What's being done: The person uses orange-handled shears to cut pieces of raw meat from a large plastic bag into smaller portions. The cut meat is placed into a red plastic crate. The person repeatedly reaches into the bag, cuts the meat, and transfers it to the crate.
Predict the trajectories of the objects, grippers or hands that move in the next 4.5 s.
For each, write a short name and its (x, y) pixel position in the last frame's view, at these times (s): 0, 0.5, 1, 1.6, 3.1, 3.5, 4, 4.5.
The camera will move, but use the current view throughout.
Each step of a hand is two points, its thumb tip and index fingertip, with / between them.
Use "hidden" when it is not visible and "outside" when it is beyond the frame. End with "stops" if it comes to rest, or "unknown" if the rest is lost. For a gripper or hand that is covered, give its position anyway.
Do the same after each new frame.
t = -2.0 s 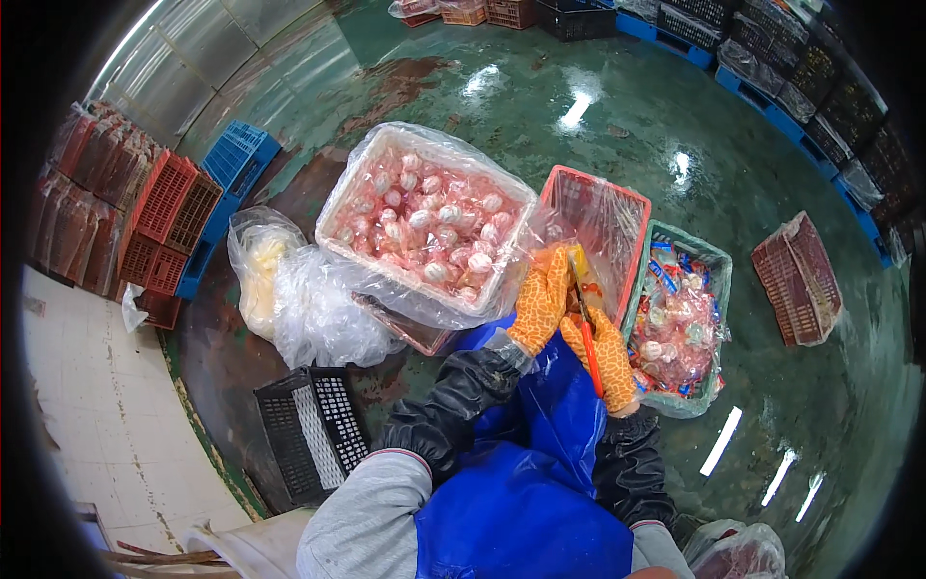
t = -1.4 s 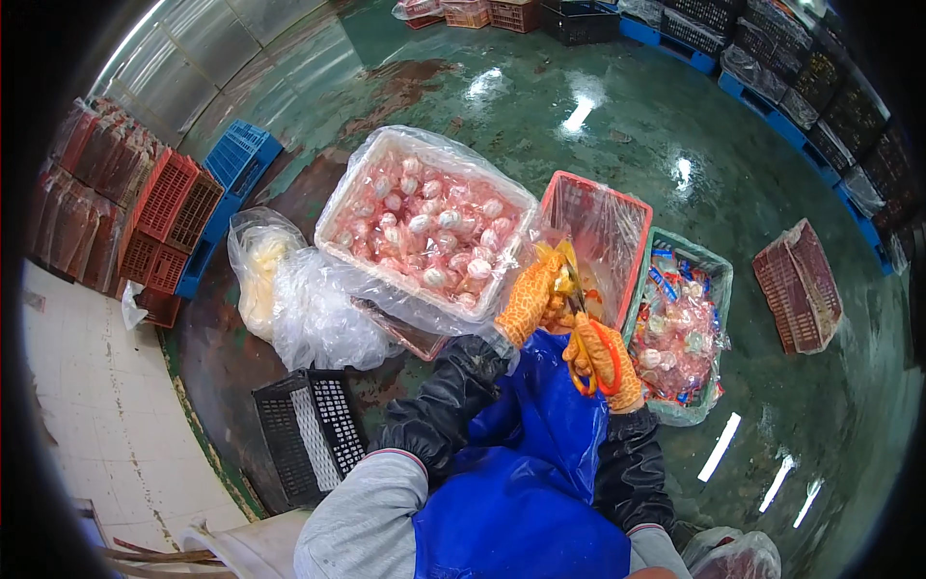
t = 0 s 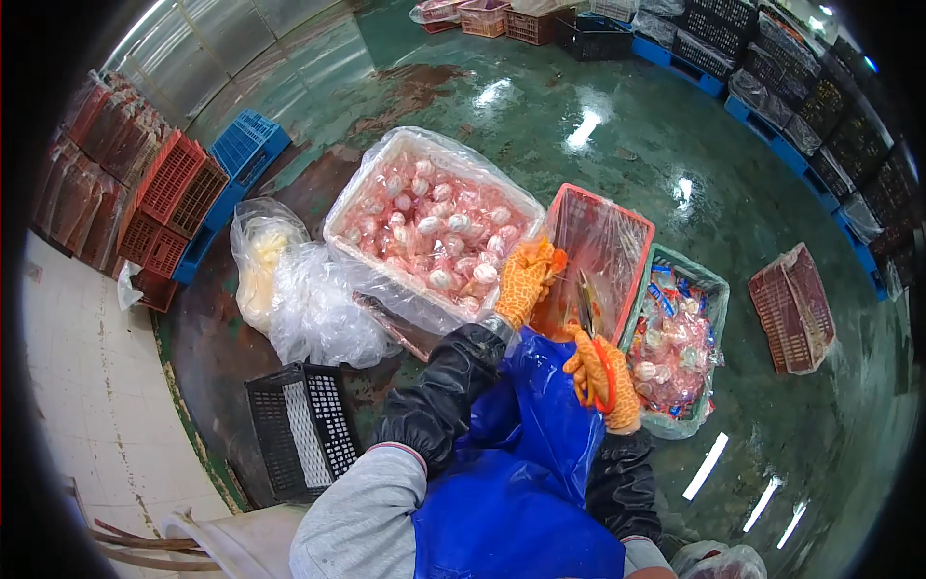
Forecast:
orange-handled shears: (593, 343) (593, 338) (600, 349) (589, 346) (578, 357) (577, 351) (582, 344) (589, 336)
plastic-wrapped yellowish egg: (547, 258) (548, 242) (680, 308) (680, 308) hidden hidden hidden hidden
plastic-wrapped white and yellow egg: hidden hidden hidden (467, 257) (550, 282) (564, 295) (564, 290) (556, 273)
left hand: (551, 259)/(553, 262) (558, 235)/(557, 239) (567, 255)/(540, 227) (471, 254)/(474, 250) (529, 274)/(544, 284) (557, 289)/(564, 302) (554, 284)/(561, 289) (555, 275)/(566, 286)
right hand: (583, 339)/(568, 342) (592, 334)/(574, 328) (604, 340)/(580, 338) (589, 340)/(578, 334) (555, 364)/(573, 340) (553, 357)/(573, 336) (570, 348)/(567, 353) (604, 326)/(565, 337)

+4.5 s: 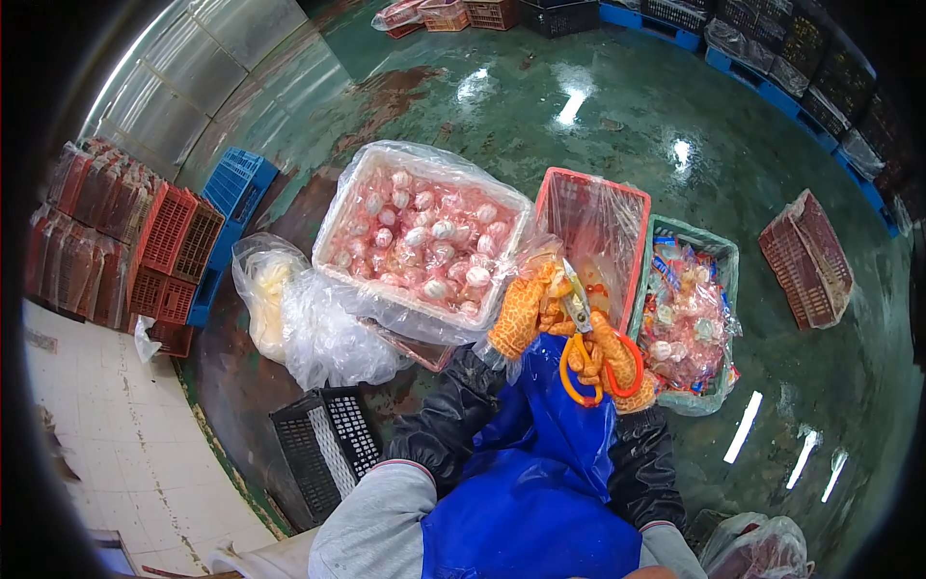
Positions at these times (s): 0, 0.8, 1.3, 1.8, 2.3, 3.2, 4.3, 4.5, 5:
orange-handled shears: (586, 330) (579, 312) (598, 327) (622, 306) (660, 406) (650, 350) (694, 368) (689, 357) (557, 306)
plastic-wrapped white and yellow egg: (544, 268) (546, 259) (550, 252) (534, 238) (686, 307) hidden hidden hidden hidden
white egg in pink plastic wrap: hidden hidden hidden hidden hidden hidden (408, 247) (396, 253) (473, 260)
left hand: (544, 270)/(558, 280) (565, 268)/(570, 268) (557, 260)/(561, 252) (554, 244)/(558, 243) (669, 294)/(649, 286) (448, 257)/(450, 255) (418, 244)/(404, 240) (375, 242)/(391, 239) (449, 260)/(460, 244)
right hand: (600, 318)/(563, 334) (597, 292)/(557, 301) (607, 316)/(577, 321) (613, 314)/(628, 312) (656, 397)/(668, 399) (648, 352)/(666, 341) (694, 358)/(705, 341) (681, 349)/(695, 330) (549, 320)/(559, 274)

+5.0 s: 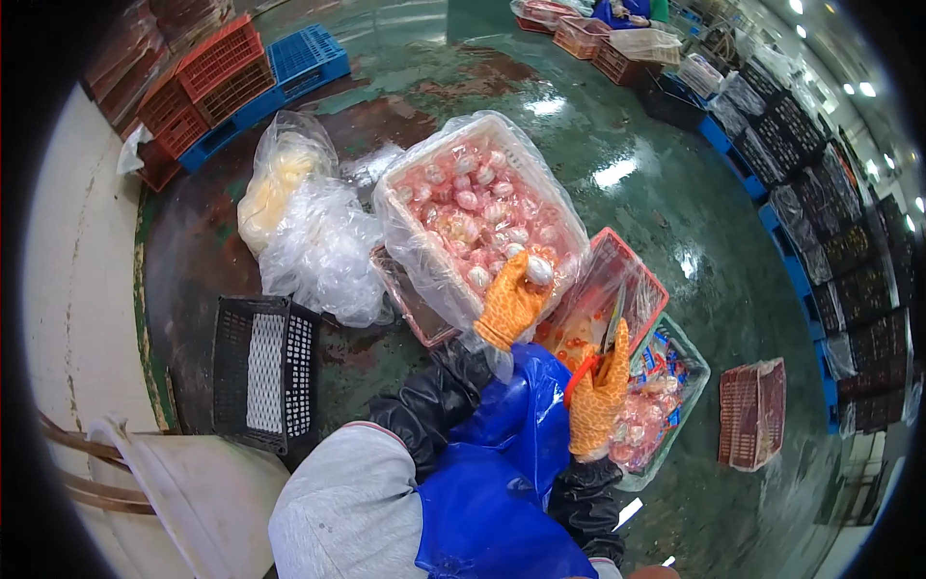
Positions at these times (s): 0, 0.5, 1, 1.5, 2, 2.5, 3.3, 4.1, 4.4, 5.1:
orange-handled shears: (602, 349) (611, 348) (607, 359) (606, 351) (584, 372) (591, 371) (597, 364) (621, 430) (623, 428) (594, 356)
white egg in pink plastic wrap: (538, 271) (583, 330) (574, 341) (575, 332) (579, 308) (585, 312) (588, 313) hidden hidden hidden
white egg in pink plastic wrap: hidden hidden hidden hidden hidden hidden hidden (510, 253) (513, 240) (584, 300)
left hand: (518, 258)/(534, 250) (565, 313)/(583, 305) (586, 341)/(583, 342) (574, 320)/(575, 329) (572, 304)/(573, 294) (586, 309)/(584, 305) (596, 313)/(582, 305) (497, 264)/(506, 229) (509, 254)/(511, 244) (567, 279)/(582, 277)
right hand: (588, 356)/(618, 325) (594, 345)/(607, 332) (588, 357)/(601, 342) (598, 354)/(605, 339) (563, 372)/(579, 356) (577, 368)/(576, 365) (617, 356)/(585, 359) (631, 425)/(622, 412) (633, 421)/(623, 408) (600, 353)/(630, 336)

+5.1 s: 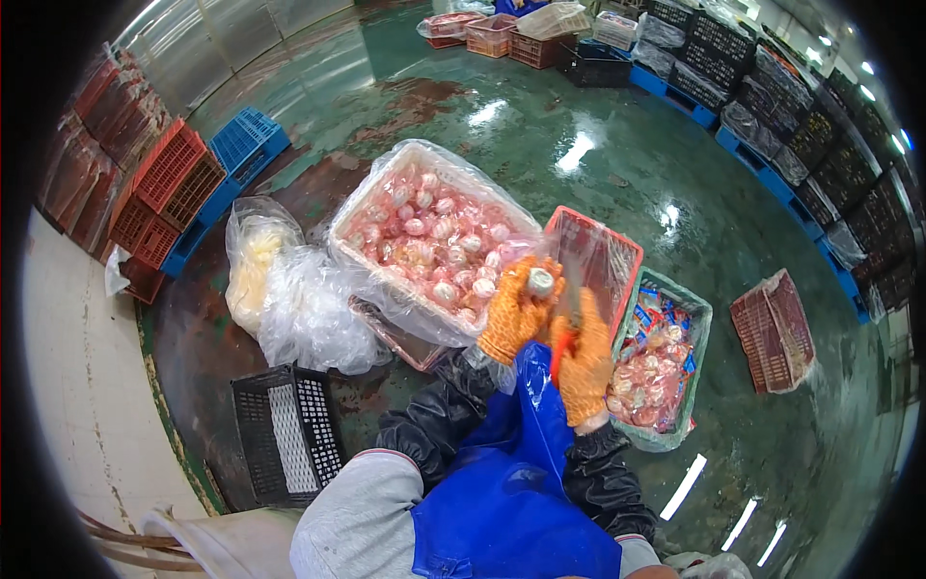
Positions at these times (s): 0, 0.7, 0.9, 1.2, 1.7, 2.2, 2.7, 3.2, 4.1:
orange-handled shears: (561, 330) (591, 326) (585, 354) (560, 362) (572, 354) (584, 351) (576, 342) (637, 399) (562, 326)
white egg in pink plastic wrap: (540, 281) (559, 327) (537, 293) (545, 286) (567, 301) (557, 303) (552, 302) hidden hidden
white egg in pink plastic wrap: hidden hidden hidden hidden hidden hidden hidden (496, 286) (557, 289)
left hand: (516, 267)/(531, 260) (565, 317)/(569, 341) (526, 283)/(543, 312) (541, 292)/(538, 287) (557, 300)/(553, 301) (555, 287)/(563, 315) (561, 301)/(554, 305) (511, 294)/(490, 269) (528, 279)/(546, 269)
right hand: (566, 325)/(591, 299) (575, 332)/(589, 307) (569, 340)/(583, 320) (545, 367)/(562, 342) (555, 352)/(563, 342) (596, 344)/(562, 351) (591, 330)/(557, 342) (633, 397)/(627, 382) (572, 333)/(593, 306)

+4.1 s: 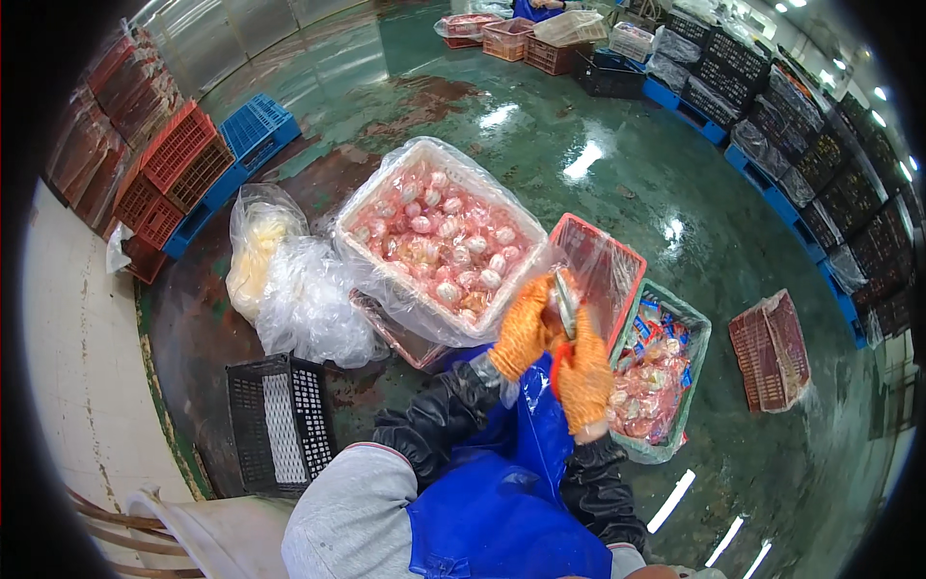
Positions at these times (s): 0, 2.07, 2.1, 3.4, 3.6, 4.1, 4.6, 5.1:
orange-handled shears: (564, 333) (580, 365) (581, 365) (635, 403) (631, 402) (589, 359) (606, 353) (597, 349)
white egg in pink plastic wrap: (561, 295) (556, 315) (557, 317) hidden hidden hidden hidden hidden
white egg in pink plastic wrap: hidden hidden hidden hidden (406, 276) (529, 301) (573, 353) (554, 331)
left hand: (533, 283)/(551, 275) (556, 303)/(565, 318) (557, 302)/(566, 318) (472, 297)/(452, 265) (440, 293)/(432, 276) (507, 304)/(511, 290) (551, 337)/(558, 323) (561, 328)/(563, 334)
right hand: (574, 341)/(597, 314) (572, 367)/(563, 365) (577, 366)/(562, 366) (616, 402)/(617, 391) (627, 397)/(622, 386) (579, 351)/(600, 323) (590, 350)/(590, 332) (576, 349)/(592, 329)

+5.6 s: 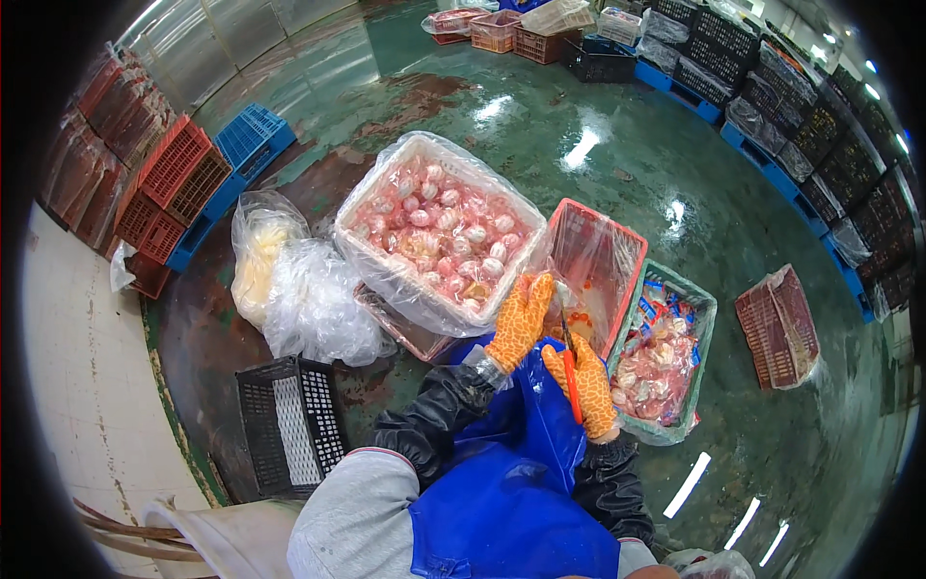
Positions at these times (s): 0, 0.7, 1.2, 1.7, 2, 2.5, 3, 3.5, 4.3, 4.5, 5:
orange-handled shears: (569, 353) (576, 351) (571, 337) (581, 340) (640, 378) (653, 420) (659, 407) (653, 417) (658, 417) (648, 433) (664, 432)
left hand: (547, 288)/(547, 281) (551, 286)/(560, 294) (550, 282)/(560, 287) (554, 286)/(555, 287) (525, 264)/(523, 266) (557, 299)/(550, 297) (515, 360)/(512, 360) (537, 334)/(529, 336) (657, 367)/(680, 352) (651, 348)/(667, 330) (447, 221)/(432, 197)
right hand: (546, 358)/(562, 338) (578, 349)/(557, 351) (595, 325)/(557, 335) (595, 325)/(567, 335) (645, 367)/(629, 359) (666, 412)/(657, 403) (670, 404)/(662, 398) (667, 414)/(655, 408) (654, 403)/(658, 395) (659, 417)/(656, 410) (666, 410)/(663, 413)

